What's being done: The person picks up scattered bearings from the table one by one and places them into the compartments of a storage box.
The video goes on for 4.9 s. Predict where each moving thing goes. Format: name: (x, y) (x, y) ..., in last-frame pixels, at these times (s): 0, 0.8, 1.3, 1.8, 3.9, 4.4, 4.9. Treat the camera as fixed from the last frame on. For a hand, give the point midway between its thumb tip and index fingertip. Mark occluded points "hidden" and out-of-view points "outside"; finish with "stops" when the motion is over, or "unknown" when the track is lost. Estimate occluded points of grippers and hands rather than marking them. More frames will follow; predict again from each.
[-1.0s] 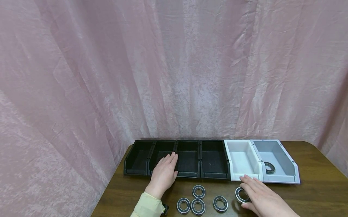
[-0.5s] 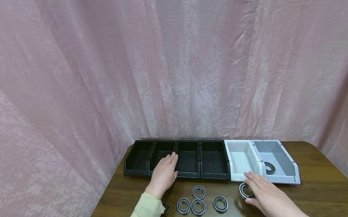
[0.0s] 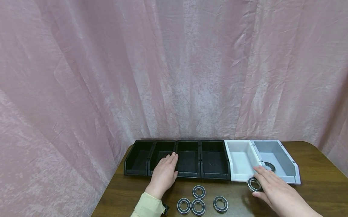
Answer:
steel ball bearing: (255, 184) (264, 178) (270, 173) (275, 169) (278, 159) (277, 158) (276, 157)
right hand: (250, 185) (257, 179) (264, 173) (269, 168) (276, 159) (276, 158) (275, 157)

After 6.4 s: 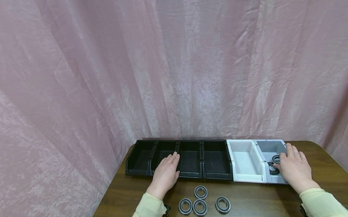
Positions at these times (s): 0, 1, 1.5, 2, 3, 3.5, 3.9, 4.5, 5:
steel ball bearing: (277, 160) (276, 160) (276, 161) (276, 161) (273, 154) (260, 147) (249, 150) (244, 158) (244, 161)
right hand: (277, 160) (277, 160) (275, 159) (276, 159) (272, 155) (259, 150) (248, 150) (242, 161) (242, 163)

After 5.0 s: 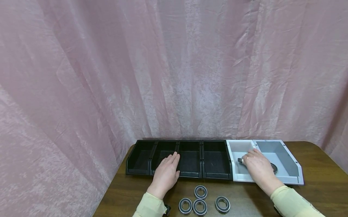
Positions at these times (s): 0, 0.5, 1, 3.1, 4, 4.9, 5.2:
right hand: (242, 163) (241, 166) (240, 167) (223, 192) (219, 207) (218, 205) (217, 205)

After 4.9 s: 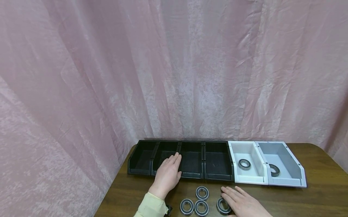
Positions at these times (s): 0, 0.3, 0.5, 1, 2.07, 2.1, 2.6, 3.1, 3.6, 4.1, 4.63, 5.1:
steel ball bearing: (224, 206) (224, 206) (224, 206) (224, 206) (224, 198) (224, 197) (225, 185) (226, 174) (224, 167) (222, 162) (219, 159) (218, 157)
right hand: (220, 206) (219, 206) (218, 206) (218, 208) (219, 199) (219, 198) (221, 186) (223, 175) (221, 167) (219, 162) (217, 160) (216, 158)

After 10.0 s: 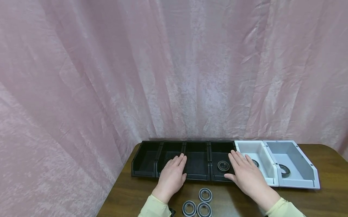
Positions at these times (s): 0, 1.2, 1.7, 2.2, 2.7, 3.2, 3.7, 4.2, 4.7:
left hand: (184, 165) (184, 165) (185, 166) (190, 171) (199, 183) (205, 194) (205, 199) stops
right hand: (225, 164) (230, 168) (231, 170) unknown

